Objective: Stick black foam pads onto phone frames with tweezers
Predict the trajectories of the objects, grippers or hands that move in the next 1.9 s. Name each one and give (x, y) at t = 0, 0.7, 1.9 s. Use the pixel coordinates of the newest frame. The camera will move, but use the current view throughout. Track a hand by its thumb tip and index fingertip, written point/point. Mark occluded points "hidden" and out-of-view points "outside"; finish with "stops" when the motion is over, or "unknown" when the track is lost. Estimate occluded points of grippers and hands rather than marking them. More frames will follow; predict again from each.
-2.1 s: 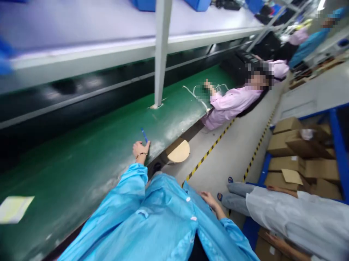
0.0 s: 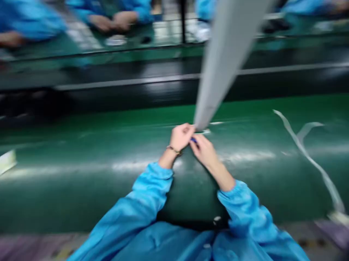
blue tweezers: (194, 140) (178, 149) (196, 144)
left hand: (197, 130)/(196, 137) (183, 150)/(184, 149) (80, 146)/(80, 145)
right hand: (192, 145)/(191, 141) (186, 154)/(185, 150) (197, 147)/(200, 139)

